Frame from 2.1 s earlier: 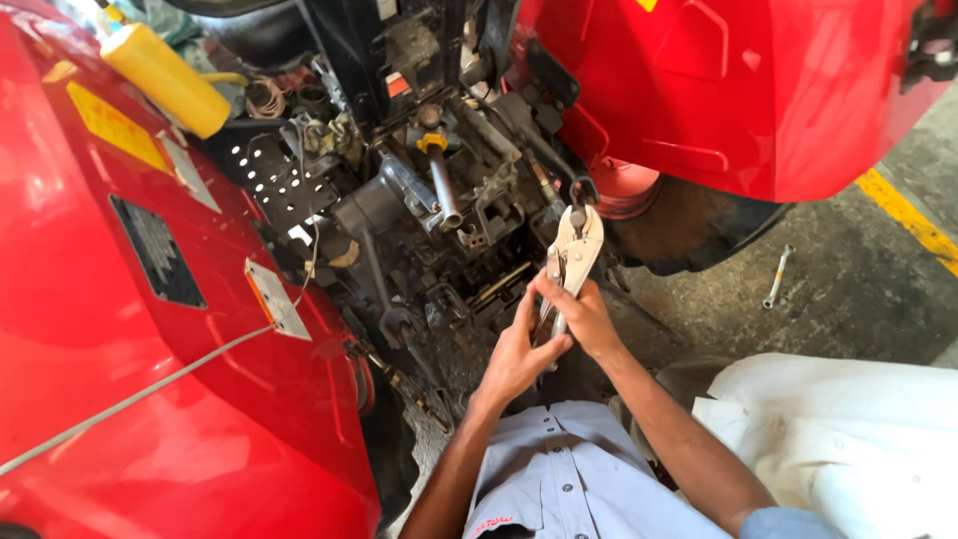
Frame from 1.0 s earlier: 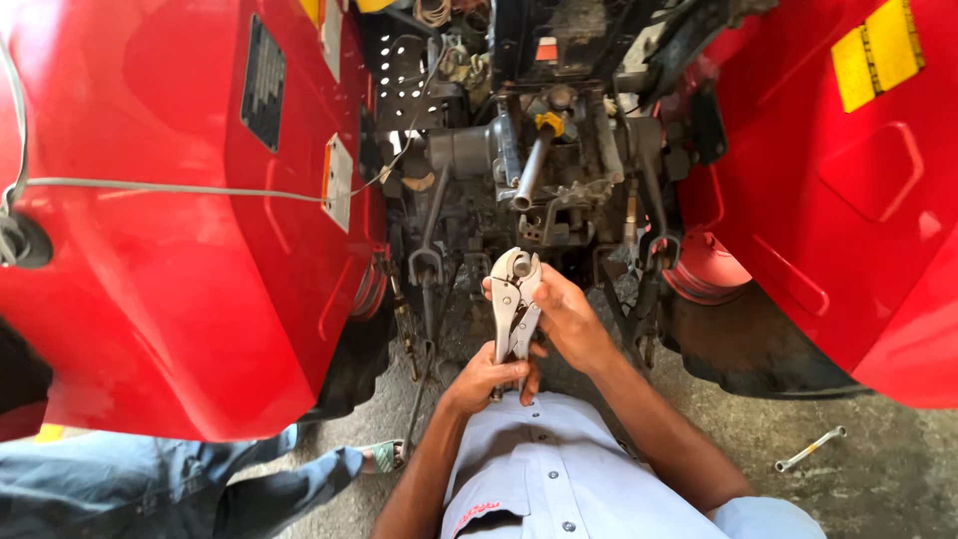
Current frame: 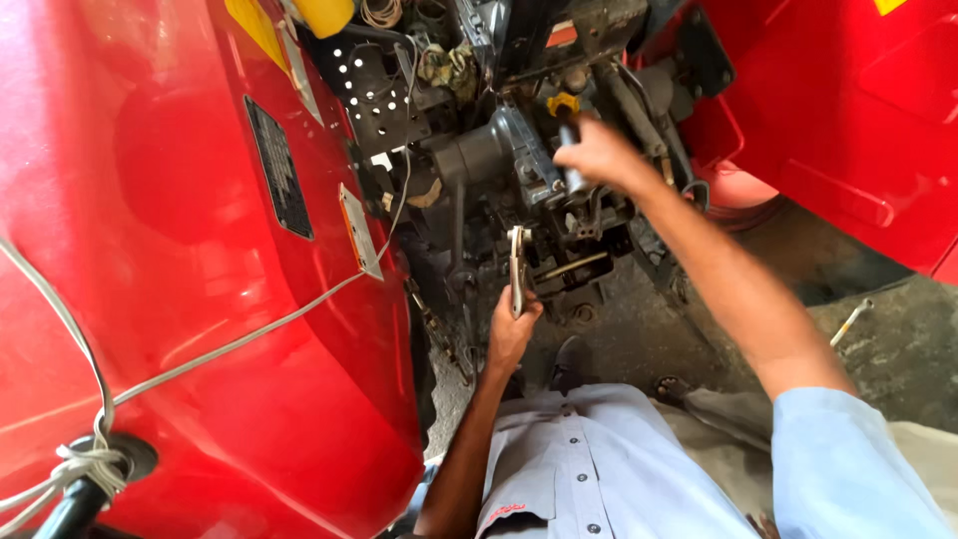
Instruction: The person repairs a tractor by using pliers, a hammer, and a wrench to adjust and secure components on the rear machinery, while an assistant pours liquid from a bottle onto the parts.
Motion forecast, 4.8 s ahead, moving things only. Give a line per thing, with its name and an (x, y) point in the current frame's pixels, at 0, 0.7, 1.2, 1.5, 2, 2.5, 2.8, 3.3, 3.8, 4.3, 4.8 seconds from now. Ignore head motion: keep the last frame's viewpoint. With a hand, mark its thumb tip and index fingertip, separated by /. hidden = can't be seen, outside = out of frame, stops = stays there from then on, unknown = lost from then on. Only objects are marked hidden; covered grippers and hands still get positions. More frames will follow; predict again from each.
silver locking pliers: (516, 271) (517, 269) (519, 259) (524, 247) (517, 243) (511, 244) (505, 240) (538, 241) (543, 270) (547, 278) (549, 278)
steel-handled hammer with yellow collar: (567, 132) (592, 144) (667, 201) (646, 224) (659, 244) (637, 269) (664, 268) (571, 301) (525, 294) (497, 297) (505, 286)
left hand: (540, 304)/(533, 300) (538, 299)/(534, 296) (538, 280)/(533, 277) (541, 260)/(534, 257) (534, 260)/(531, 262) (533, 264)/(534, 268) (526, 276)/(525, 269) (555, 278)/(543, 255) (575, 294)/(556, 283) (577, 303)/(563, 293) (578, 304)/(566, 296)
right hand: (561, 160)/(567, 144) (610, 182)/(597, 143) (709, 272)/(674, 200) (628, 254)/(614, 239) (641, 279)/(634, 261) (617, 297)/(618, 291) (650, 281)/(643, 264) (560, 333)/(562, 320) (507, 331)/(520, 320) (478, 332)/(490, 326) (493, 315)/(502, 310)

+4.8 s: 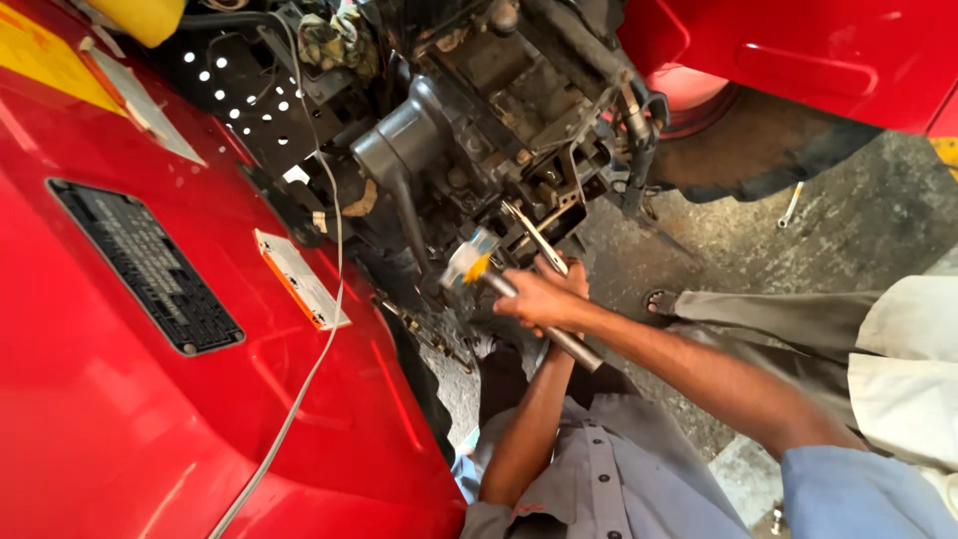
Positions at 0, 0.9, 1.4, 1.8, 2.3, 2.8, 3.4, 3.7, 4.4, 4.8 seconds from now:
steel-handled hammer with yellow collar: (507, 290) (510, 276) (486, 323) (500, 292) (482, 366) (500, 320) (513, 259) (487, 330) (481, 309) (505, 265)
right hand: (494, 308)/(502, 298) (486, 307)/(490, 299) (474, 340)/(481, 331) (487, 305)/(495, 294) (484, 384)/(485, 375) (489, 328)/(494, 324) (503, 276)/(507, 269) (480, 348)/(485, 337) (469, 325)/(475, 315) (496, 277)/(505, 272)

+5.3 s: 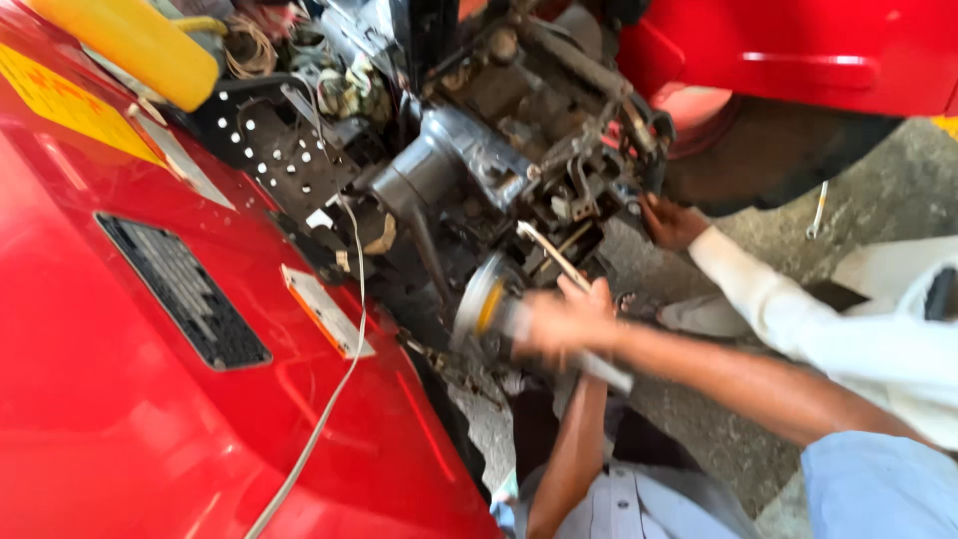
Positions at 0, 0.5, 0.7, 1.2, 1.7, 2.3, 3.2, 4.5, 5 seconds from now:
silver locking pliers: (557, 258) (556, 258) (556, 264) (551, 269) (546, 266) (546, 265) (544, 238) (614, 214) (570, 226)
steel-handled hammer with yellow collar: (527, 325) (514, 350) (518, 326) (511, 350) (508, 345) (506, 328) (681, 364) (684, 376) (656, 434)
left hand: (601, 286)/(586, 281) (600, 281)/(584, 277) (600, 285)/(582, 282) (598, 289)/(582, 284) (589, 285)/(575, 281) (592, 286)/(575, 282) (591, 233)/(577, 235) (648, 238)/(632, 243) (642, 396)/(611, 364)
right hand: (497, 369)/(504, 363) (502, 368)/(508, 357) (508, 344)/(512, 333) (504, 366)/(511, 357) (498, 359)/(504, 352) (492, 347)/(500, 337) (634, 299)/(642, 300) (664, 381)/(667, 377) (644, 450)/(650, 441)

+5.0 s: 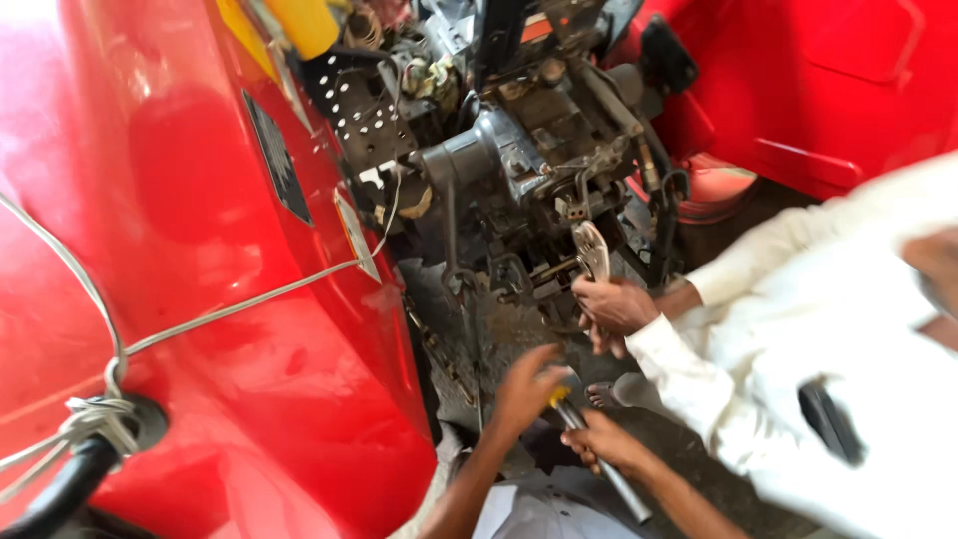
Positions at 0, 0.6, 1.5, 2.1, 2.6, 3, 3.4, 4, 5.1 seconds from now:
steel-handled hammer with yellow collar: (579, 427) (500, 336) (533, 256) (543, 251) (511, 275) (514, 264) (526, 252) (528, 248) (464, 278)
left hand: (573, 382)/(557, 354) (497, 316)/(509, 317) (564, 256)/(564, 256) (564, 256)/(566, 251) (540, 275)/(539, 270) (544, 269)/(542, 266) (553, 255)/(552, 253) (555, 251)/(554, 251) (491, 271)/(488, 271)
right hand: (565, 436)/(573, 432) (536, 385)/(549, 374) (568, 301)/(574, 291) (564, 298)/(567, 296) (544, 318)/(544, 302) (544, 311)/(549, 303) (548, 294)/(553, 291) (549, 290)/(554, 286) (511, 306)/(516, 299)

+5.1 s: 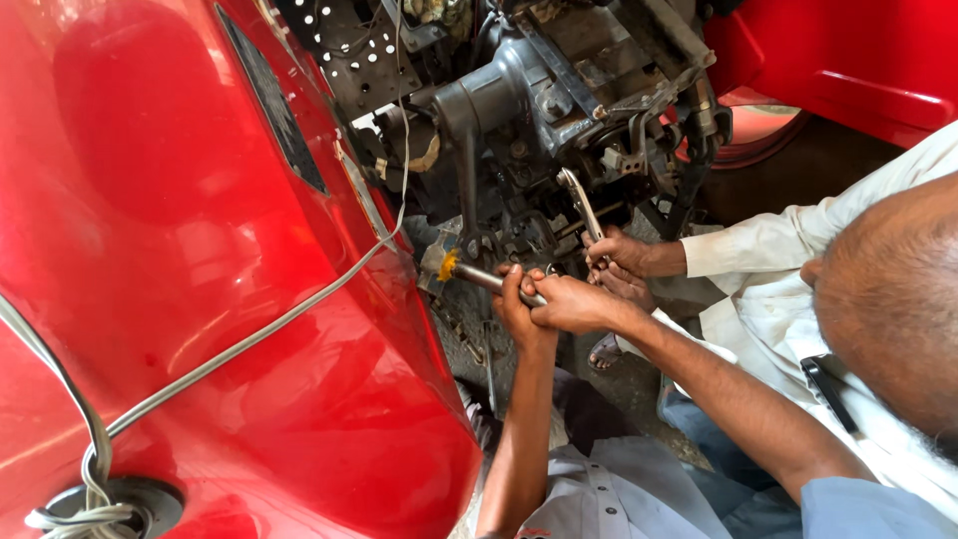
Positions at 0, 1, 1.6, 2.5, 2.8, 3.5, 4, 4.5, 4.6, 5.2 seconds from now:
steel-handled hammer with yellow collar: (482, 279) (507, 271) (495, 281) (546, 249) (537, 262) (544, 268) (523, 295) (557, 250) (522, 270) (560, 225)
left hand: (514, 272)/(510, 270) (540, 273)/(536, 268) (530, 279)/(526, 275) (580, 261)/(577, 256) (562, 267)/(565, 267) (580, 274)/(577, 274) (556, 291)/(554, 296) (580, 258)/(592, 269) (552, 283)/(563, 280) (580, 276)/(591, 284)
right hand: (537, 316)/(541, 305) (543, 322)/(552, 309) (538, 324)/(541, 315) (567, 310)/(575, 300) (553, 321)/(562, 315) (568, 322)/(572, 313) (543, 351)/(545, 345) (578, 286)/(582, 311) (565, 302)/(564, 323) (580, 296)/(574, 309)

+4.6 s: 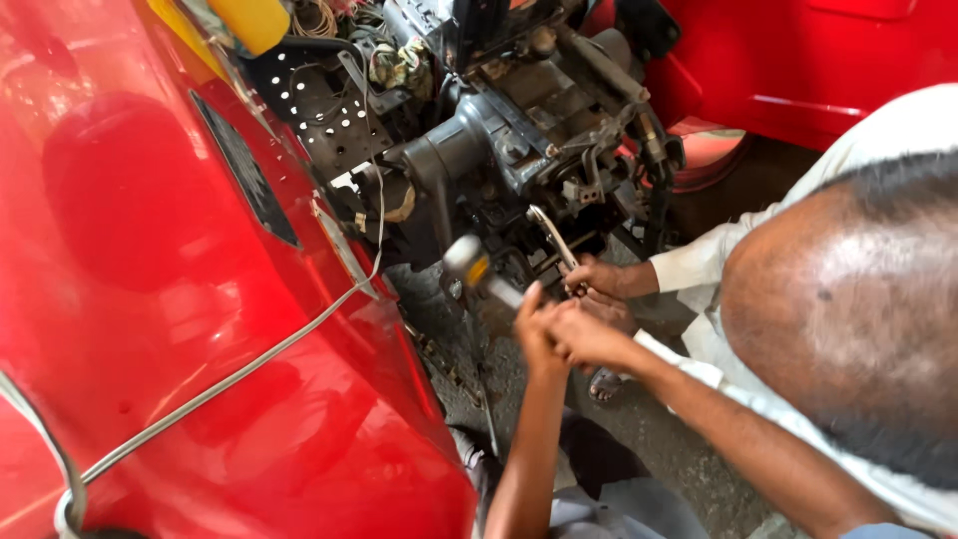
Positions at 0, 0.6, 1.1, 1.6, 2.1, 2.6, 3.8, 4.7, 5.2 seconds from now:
steel-handled hammer with yellow collar: (503, 290) (534, 244) (527, 270) (471, 321) (503, 283) (514, 283) (501, 314) (513, 305) (497, 292)
left hand: (534, 300)/(544, 295) (559, 290)/(570, 295) (551, 266)/(567, 277) (503, 300)/(526, 315) (528, 277)/(541, 291) (540, 286)/(543, 284) (530, 316)/(531, 325) (536, 324)/(532, 317) (517, 308)/(516, 301)
right hand: (547, 315)/(549, 336) (562, 309)/(558, 322) (560, 294)/(561, 312) (518, 322)/(528, 338) (537, 306)/(544, 324) (542, 310)/(542, 325) (528, 339)/(540, 367) (554, 247)/(555, 243) (526, 223)/(537, 185)

